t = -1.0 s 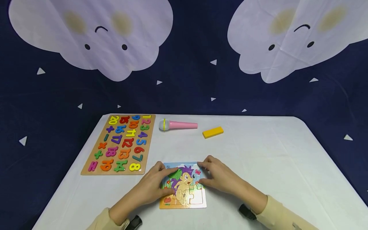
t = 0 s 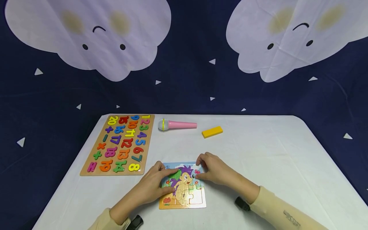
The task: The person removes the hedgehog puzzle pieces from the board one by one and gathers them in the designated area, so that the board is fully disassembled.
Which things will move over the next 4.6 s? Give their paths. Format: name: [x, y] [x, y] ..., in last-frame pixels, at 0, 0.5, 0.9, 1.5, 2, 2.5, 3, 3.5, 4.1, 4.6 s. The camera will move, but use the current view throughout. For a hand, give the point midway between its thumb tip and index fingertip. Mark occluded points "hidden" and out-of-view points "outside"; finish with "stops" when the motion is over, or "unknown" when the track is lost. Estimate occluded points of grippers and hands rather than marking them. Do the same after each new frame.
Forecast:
puzzle piece with pink butterfly: [194, 171] [194, 171] [194, 171] [194, 171] [193, 171] [192, 171] [196, 171] [205, 169] [228, 166] [245, 165]
left hand: [178, 180] [178, 180] [179, 180] [179, 180] [179, 180] [179, 180] [179, 181] [179, 181] [179, 189] [178, 190]
right hand: [197, 173] [197, 173] [197, 172] [197, 173] [195, 172] [195, 173] [198, 171] [208, 170] [231, 167] [248, 166]

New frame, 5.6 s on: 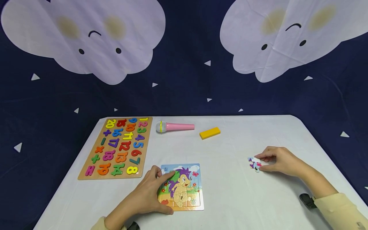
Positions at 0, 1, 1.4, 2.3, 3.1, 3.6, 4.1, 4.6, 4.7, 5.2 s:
left hand: [176, 192] [176, 192] [176, 190] [172, 184] stops
right hand: [258, 164] [235, 161] [214, 166] [188, 174] [185, 177] [187, 177] [187, 177] [186, 177] stops

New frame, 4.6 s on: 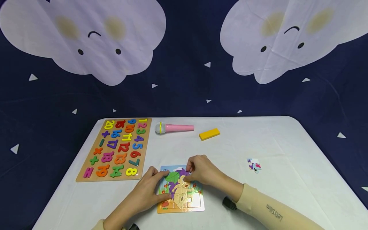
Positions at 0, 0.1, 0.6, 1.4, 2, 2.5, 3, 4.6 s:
puzzle piece with purple hedgehog hair: [180, 175] [180, 175] [180, 173] [180, 173] [189, 171] [208, 164] [226, 163] [234, 165]
right hand: [186, 178] [186, 177] [184, 177] [184, 175] [192, 172] [211, 165] [229, 164] [237, 166]

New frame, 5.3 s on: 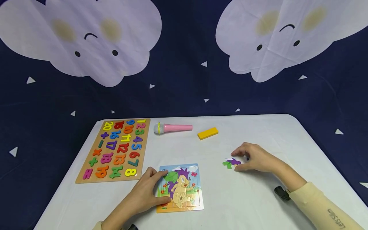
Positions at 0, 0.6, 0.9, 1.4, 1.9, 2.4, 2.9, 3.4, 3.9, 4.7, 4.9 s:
right hand: [234, 163] [206, 165] [187, 173] [175, 178] [173, 178] [172, 177] stops

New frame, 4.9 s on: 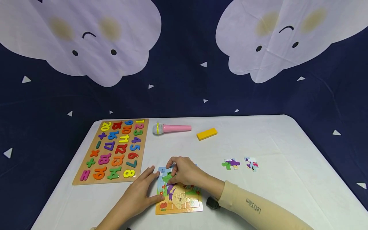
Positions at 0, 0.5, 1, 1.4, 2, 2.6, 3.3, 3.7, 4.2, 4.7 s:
puzzle piece with sky and green leaf: [166, 176] [166, 175] [166, 176] [166, 175] [167, 174] [190, 165] [209, 164] stops
right hand: [168, 178] [168, 178] [168, 178] [169, 177] [171, 175] [191, 165] [211, 165] stops

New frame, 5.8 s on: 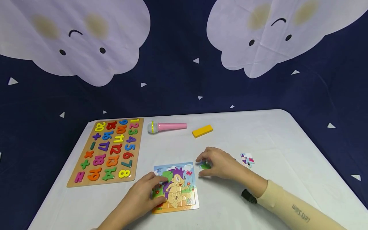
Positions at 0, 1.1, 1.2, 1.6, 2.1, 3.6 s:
left hand: [168, 191] [174, 198] stops
right hand: [199, 169] [187, 184] [186, 185] [185, 186] [185, 187] [192, 181]

